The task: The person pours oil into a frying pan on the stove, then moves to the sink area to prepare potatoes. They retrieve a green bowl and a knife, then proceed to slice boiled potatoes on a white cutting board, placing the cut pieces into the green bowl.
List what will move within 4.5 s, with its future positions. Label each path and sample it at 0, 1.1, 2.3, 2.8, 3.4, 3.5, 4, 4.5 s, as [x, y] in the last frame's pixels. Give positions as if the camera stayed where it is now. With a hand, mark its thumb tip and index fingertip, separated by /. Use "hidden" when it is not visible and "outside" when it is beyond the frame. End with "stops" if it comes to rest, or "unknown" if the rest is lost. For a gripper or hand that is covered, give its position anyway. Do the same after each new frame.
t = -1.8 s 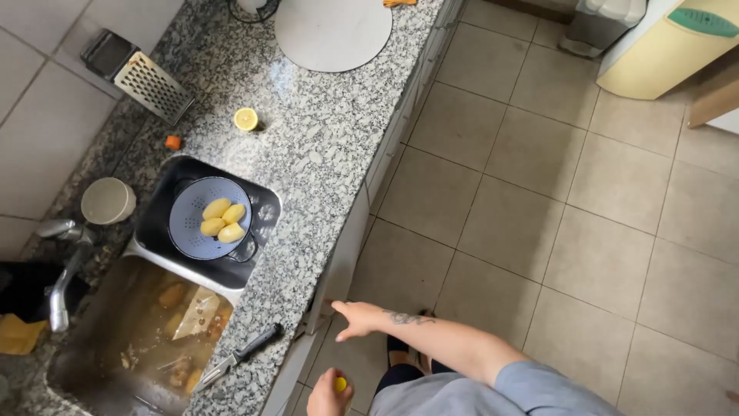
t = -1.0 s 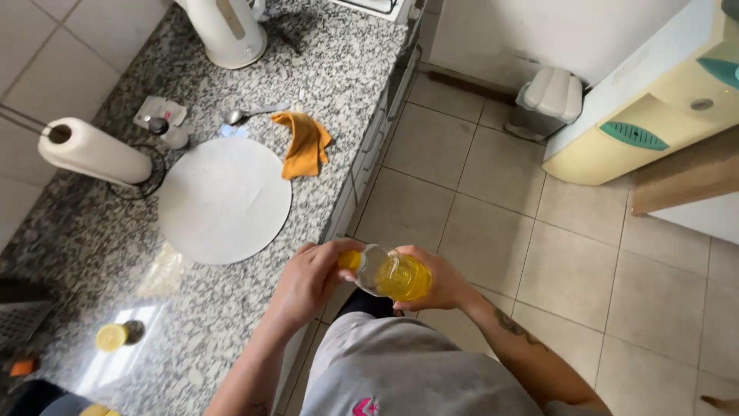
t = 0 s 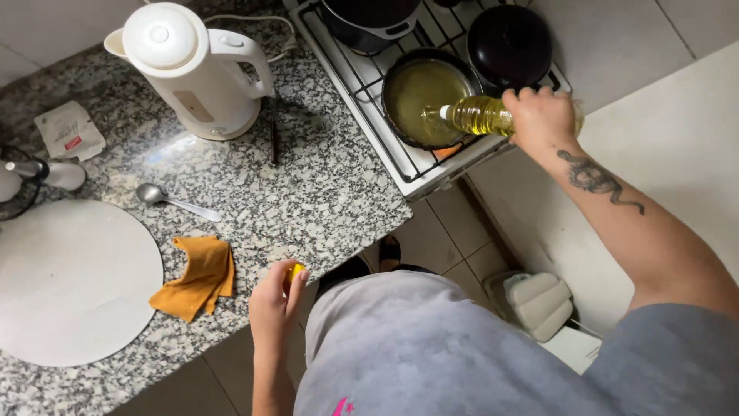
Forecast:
clear plastic oil bottle: [494, 116] [496, 58] [505, 84] [530, 115] [510, 89] [494, 88] [329, 184] [323, 189]
yellow bottle cap: [297, 272] [312, 272] [317, 258] [328, 244] [361, 210] [370, 197] [321, 169] [327, 175]
left hand: [303, 272]/[299, 273] [323, 270]/[316, 275] [328, 259]/[319, 260] [340, 245]/[328, 248] [369, 215]/[367, 206] [370, 198]/[377, 193] [330, 176]/[312, 150] [348, 178]/[318, 164]
right hand: [514, 143]/[513, 97] [527, 58]/[514, 29] [548, 85]/[528, 58] [519, 136]/[552, 102] [479, 125]/[510, 85] [459, 127]/[496, 79] [327, 215]/[325, 167] [320, 217]/[319, 171]

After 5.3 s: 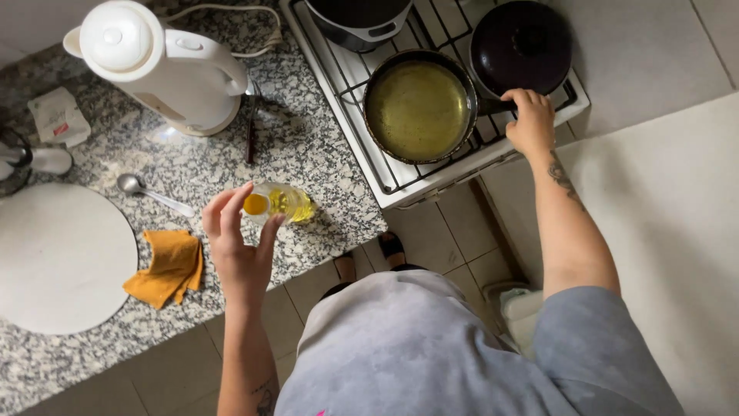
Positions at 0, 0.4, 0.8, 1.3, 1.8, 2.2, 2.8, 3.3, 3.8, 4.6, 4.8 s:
clear plastic oil bottle: [283, 203] [274, 201] [274, 202] [283, 200] [295, 195] [305, 190] [165, 154] [142, 57] [124, 36] [124, 36] hidden
yellow bottle cap: [254, 205] [261, 203] [263, 201] [263, 204] [250, 212] [239, 221] outside outside outside hidden hidden
dark two-handled pot: [358, 12] [358, 12] [358, 12] outside outside outside outside outside outside hidden hidden
white electric kettle: [159, 68] [159, 68] [159, 68] [159, 68] [159, 68] [159, 68] [159, 68] [195, 43] [279, 0] [279, 0] hidden
left hand: [277, 211]/[246, 182] [276, 201]/[252, 184] [276, 198]/[255, 180] [280, 204]/[258, 184] [270, 213]/[242, 192] [259, 215]/[240, 200] [3, 146]/outside outside outside outside outside
right hand: [516, 123]/[506, 98] [509, 109]/[502, 98] [505, 104]/[495, 89] [354, 51]/[356, 24] [391, 59]/outside [276, 237]/[261, 189] [181, 94]/[176, 33] [197, 27]/outside [206, 108]/[197, 84] outside outside

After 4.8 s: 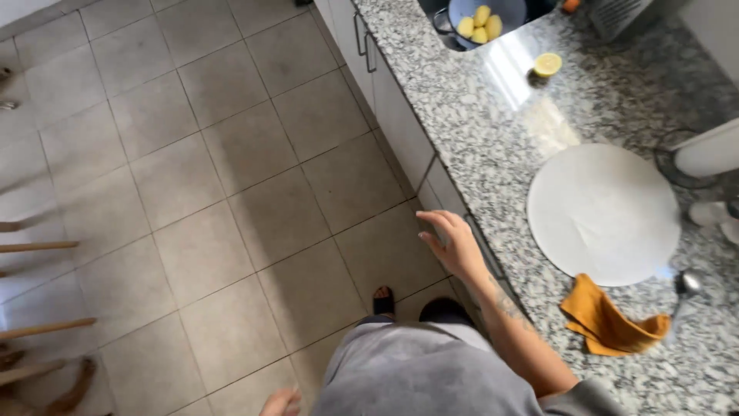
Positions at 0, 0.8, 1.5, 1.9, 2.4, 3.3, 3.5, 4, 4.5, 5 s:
left hand: [297, 383]/[298, 392] [279, 82]/[278, 86] outside outside outside outside outside outside outside/[326, 8] outside
right hand: [424, 231]/[420, 214] outside outside outside outside outside outside outside outside [338, 13]/[351, 34]

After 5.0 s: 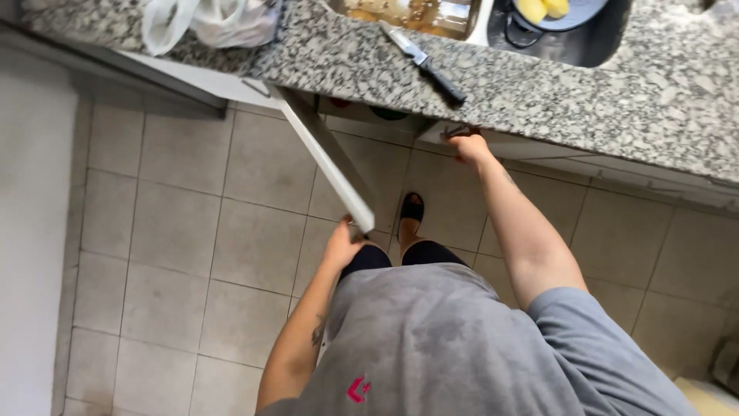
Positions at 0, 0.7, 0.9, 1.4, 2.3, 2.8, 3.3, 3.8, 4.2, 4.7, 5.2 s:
white cabinet door: [327, 159] [257, 166] [250, 159] [247, 170] [363, 139] [388, 116] hidden hidden hidden hidden hidden
green plastic bowl: [389, 113] [389, 113] [389, 113] [391, 101] [512, 232] [635, 122] [665, 73] [665, 79] stops
small black-handled knife: [424, 64] [424, 64] [424, 64] [424, 64] [424, 64] [424, 64] [424, 64] [439, 73] [560, 97] [589, 105] [591, 98]
left hand: [365, 235]/[351, 213] [239, 235]/[221, 229] [228, 222]/[216, 220] [230, 217]/[222, 224] [418, 200]/[391, 173] [442, 186]/[430, 177] [420, 82]/[414, 77] [463, 41]/[458, 48] [465, 10]/[464, 11] [483, 12]/[482, 11] [502, 31]/[500, 31]
right hand: [443, 140]/[457, 139] [415, 202]/[430, 194] [395, 202]/[404, 188] [378, 130]/[394, 110] [543, 287]/[547, 277] [638, 188]/[642, 185] [644, 87]/[676, 64] [463, 84]/[465, 58] [577, 108]/[587, 91] [613, 115]/[627, 99] [633, 110]/[641, 99]

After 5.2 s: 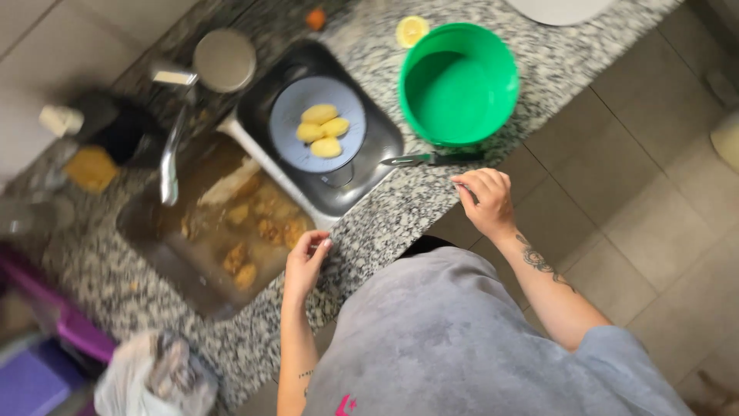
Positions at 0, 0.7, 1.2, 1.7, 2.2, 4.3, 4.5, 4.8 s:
small white cutting board: hidden hidden hidden outside outside hidden outside [142, 341]
left hand: [328, 242]/[327, 236] [377, 203]/[369, 196] [310, 356]/[300, 353] outside outside unknown
right hand: [458, 186]/[454, 181] [454, 85]/[446, 80] [331, 233]/[318, 238] [238, 325]/[223, 324] [223, 308]/[214, 305] [312, 264]/[305, 260] [361, 240]/[359, 230] [445, 169]/[459, 145]

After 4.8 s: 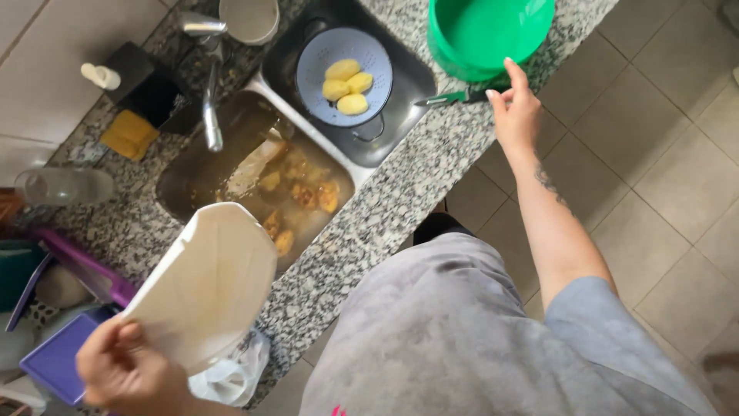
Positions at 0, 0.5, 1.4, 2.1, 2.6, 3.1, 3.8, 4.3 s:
green plastic bowl: [490, 28] outside outside stops
small black-handled knife: [464, 96] [464, 96] [479, 7] stops
small white cutting board: [206, 289] [346, 212] [477, 85] [453, 71] stops
long black-handled knife: hidden hidden hidden hidden hidden hidden [106, 328] [266, 165]
left hand: [116, 324]/[118, 321] [311, 215]/[305, 217] [453, 47]/[445, 28] [337, 172]/[332, 168] [302, 244]/[298, 243] [175, 330]/[158, 341] [115, 332]/[111, 344] unknown
right hand: [489, 93]/[503, 63] [496, 4]/outside [535, 6]/outside [464, 95]/[458, 67] [409, 129]/[400, 117] [405, 142]/[397, 139] [414, 146]/[409, 144] [402, 177]/[395, 183]

